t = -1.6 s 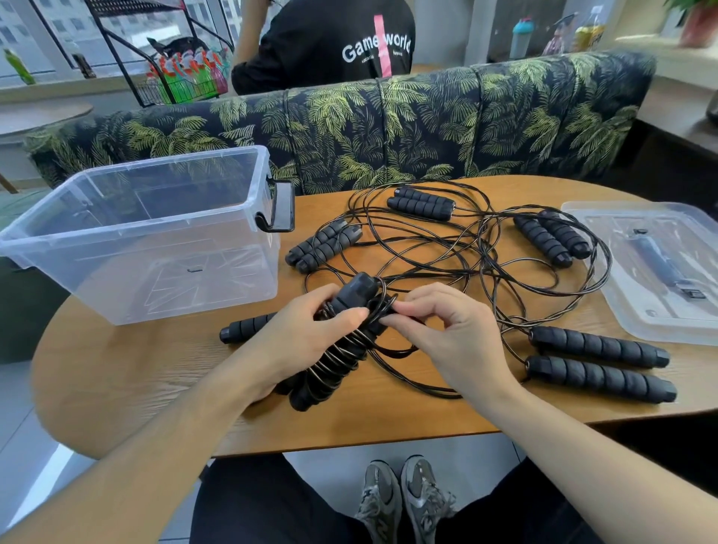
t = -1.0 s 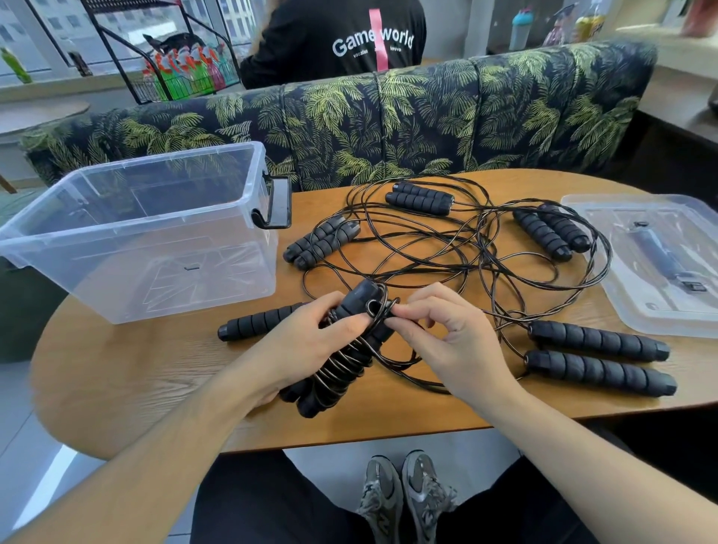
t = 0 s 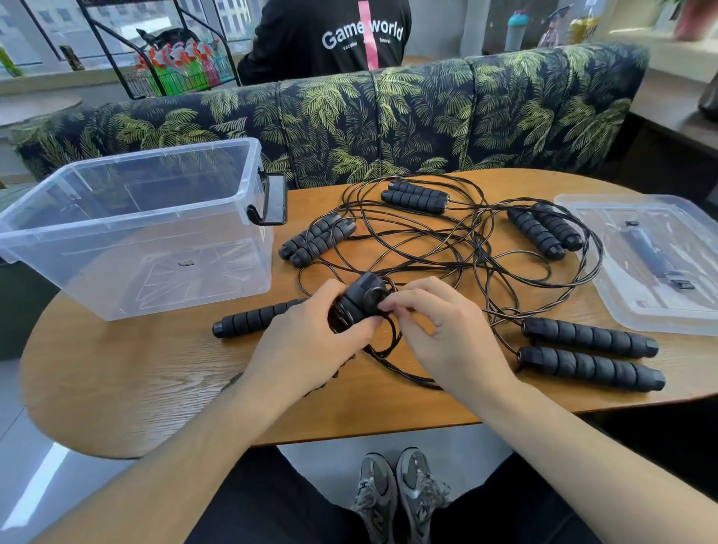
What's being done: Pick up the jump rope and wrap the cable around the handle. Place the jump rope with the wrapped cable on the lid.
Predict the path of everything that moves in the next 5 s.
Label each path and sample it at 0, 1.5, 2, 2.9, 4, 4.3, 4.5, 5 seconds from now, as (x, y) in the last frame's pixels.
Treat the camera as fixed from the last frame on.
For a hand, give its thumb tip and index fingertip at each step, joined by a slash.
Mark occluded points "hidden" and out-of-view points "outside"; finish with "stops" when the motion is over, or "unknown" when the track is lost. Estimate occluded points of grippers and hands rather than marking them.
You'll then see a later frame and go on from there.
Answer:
black jump rope with foam handles: (342, 323) (373, 296) (395, 258) (600, 238) (673, 212) (665, 207) stops
left hand: (381, 314)/(356, 311) (407, 308)/(375, 263) (420, 279)/(390, 237) (635, 228)/(612, 214) (635, 203)/(645, 203) (571, 220)/(583, 221) (514, 249)/(522, 248) (369, 298)/(363, 275)
right hand: (400, 309)/(382, 300) (468, 243)/(459, 248) (450, 239)/(452, 252) (639, 198)/(612, 208) (661, 226)/(678, 200) (604, 233)/(593, 222) (537, 257)/(522, 247) (408, 289)/(397, 280)

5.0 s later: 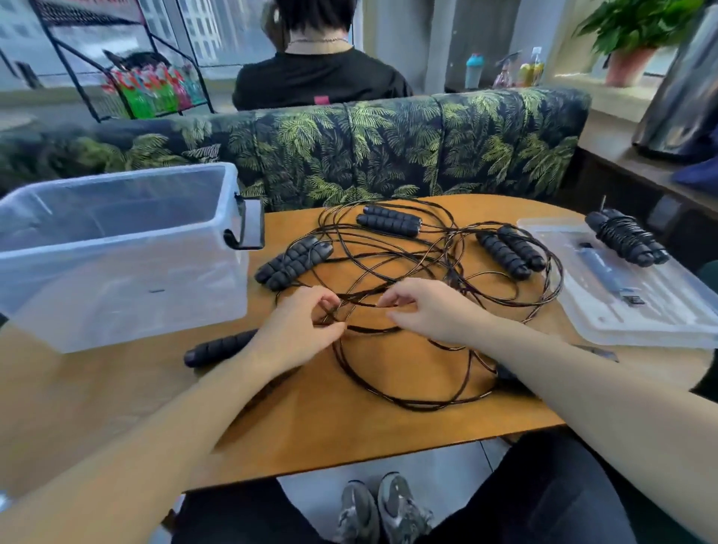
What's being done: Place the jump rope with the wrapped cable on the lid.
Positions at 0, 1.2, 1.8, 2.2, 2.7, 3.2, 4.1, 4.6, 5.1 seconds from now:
black jump rope with foam handles: (228, 349) (251, 351) (209, 380) (249, 359) (168, 372) (218, 374) (181, 370) (257, 367) (189, 389)
left hand: (348, 322)/(342, 299) (266, 381)/(254, 322) (242, 358)/(231, 335) (240, 322)/(267, 325) (164, 332)/(168, 344) (238, 343)/(233, 335) (208, 377)/(179, 340) (271, 396)/(267, 347) (198, 418)/(197, 370)
right hand: (387, 312)/(376, 303) (341, 328)/(325, 298) (301, 332)/(302, 331) (274, 330)/(275, 347) (343, 330)/(331, 325) (281, 345)/(269, 340) (300, 332)/(293, 324) (292, 355)/(288, 344) (328, 337)/(323, 332)

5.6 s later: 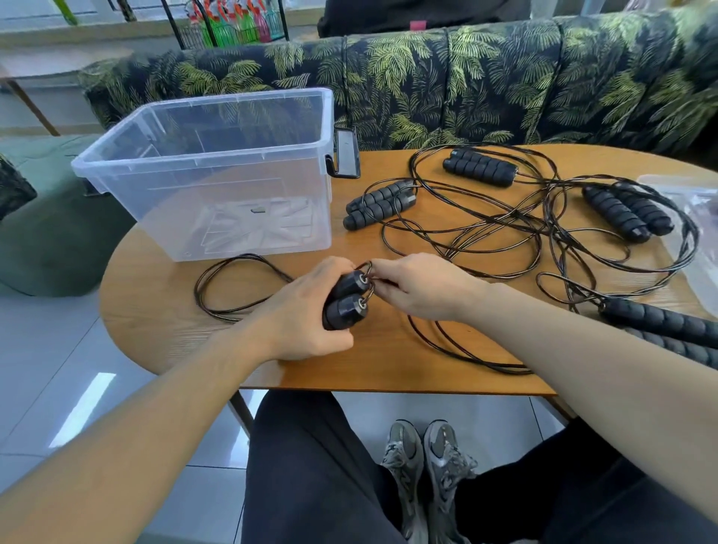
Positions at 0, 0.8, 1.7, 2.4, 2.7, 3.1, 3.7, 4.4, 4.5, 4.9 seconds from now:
black jump rope with foam handles: (340, 303) (308, 320) (286, 315) (285, 330) (221, 330) (330, 309) (410, 262) (458, 241) (455, 242) (476, 241)
left hand: (353, 336)/(361, 277) (321, 347)/(332, 287) (296, 344)/(302, 299) (290, 362)/(302, 323) (239, 363)/(241, 320) (341, 341)/(343, 293) (428, 290)/(420, 241) (483, 254)/(480, 218) (493, 248)/(483, 217) (493, 252)/(489, 242)
right hand: (370, 283)/(370, 284) (386, 289)/(385, 292) (423, 268)/(415, 265) (403, 292)/(395, 289) (336, 284)/(326, 280) (371, 294)/(359, 273) (576, 223)/(573, 223) (497, 228)/(481, 218) (502, 220)/(484, 216) (520, 200)/(515, 200)

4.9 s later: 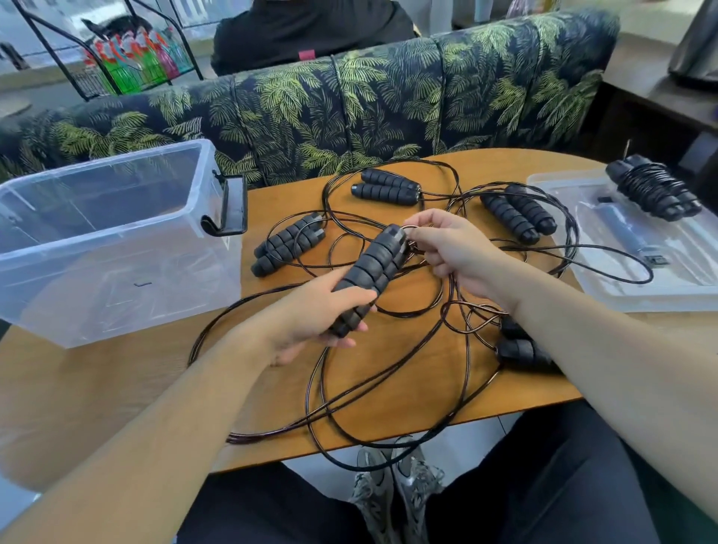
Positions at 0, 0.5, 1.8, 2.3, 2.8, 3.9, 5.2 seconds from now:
black jump rope with foam handles: (368, 279) (328, 267) (283, 326) (325, 329) (351, 348) (313, 311) (299, 308)
left hand: (379, 293)/(379, 280) (347, 256)/(350, 262) (315, 358)/(326, 361) (309, 395)/(343, 382) (305, 400)/(323, 364) (309, 348)/(318, 332) (267, 344)/(299, 318)
right hand: (405, 231)/(402, 230) (367, 269)/(354, 264) (370, 379)/(354, 372) (369, 364)/(371, 371) (365, 337)/(374, 336) (299, 330)/(278, 321) (313, 343)/(335, 355)

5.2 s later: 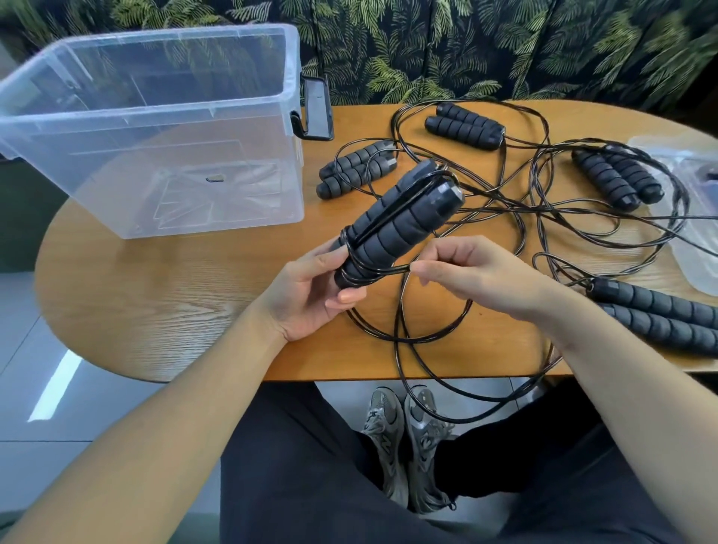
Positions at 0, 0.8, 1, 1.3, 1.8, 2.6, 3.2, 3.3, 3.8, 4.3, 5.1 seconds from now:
black jump rope with foam handles: (395, 227) (403, 273) (393, 272) (390, 262) (352, 244) (367, 228) (356, 239) (367, 258) (387, 280) (352, 248) (343, 233)
left hand: (357, 259)/(387, 240) (361, 274)/(386, 250) (359, 274)/(381, 249) (363, 272)/(371, 227) (353, 254)/(343, 222) (350, 237)/(361, 236) (339, 248)/(360, 246) (344, 267)/(347, 254) (375, 286)/(363, 258) (353, 253)/(352, 223) (327, 235)/(342, 229)
right hand: (410, 265)/(424, 283) (404, 243)/(410, 253) (390, 239)/(401, 245) (377, 221)/(387, 229) (360, 221)/(341, 215) (371, 259)/(386, 284) (380, 256)/(405, 263) (398, 250)/(422, 251) (371, 244)/(380, 233) (357, 219)/(361, 217) (373, 262)/(394, 285)

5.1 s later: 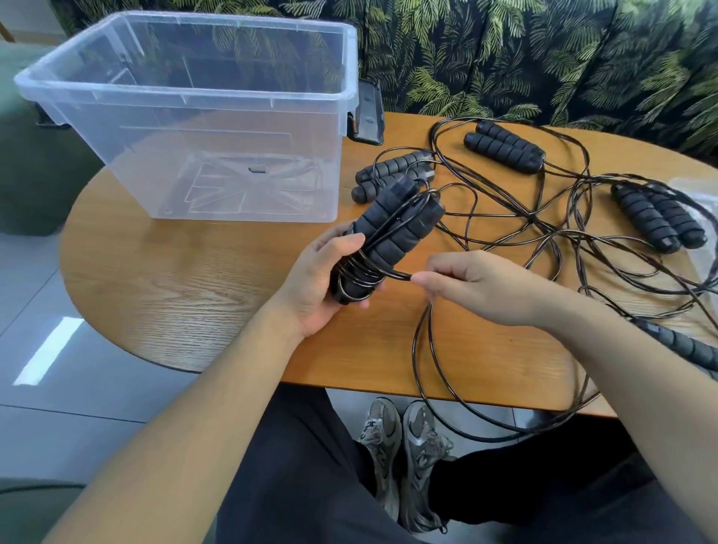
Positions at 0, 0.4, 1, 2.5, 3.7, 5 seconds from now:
black jump rope with foam handles: (384, 240) (397, 258) (421, 289) (365, 246) (402, 266) (392, 277)
left hand: (370, 241)/(378, 236) (378, 258)/(376, 251) (409, 291)/(402, 273) (359, 233)/(383, 238) (423, 244)/(424, 222) (395, 260)/(419, 265)
right hand: (416, 274)/(429, 300) (429, 260)/(466, 269) (401, 229)/(424, 252) (443, 264)/(444, 286) (430, 224)/(411, 239) (451, 260)/(490, 272)

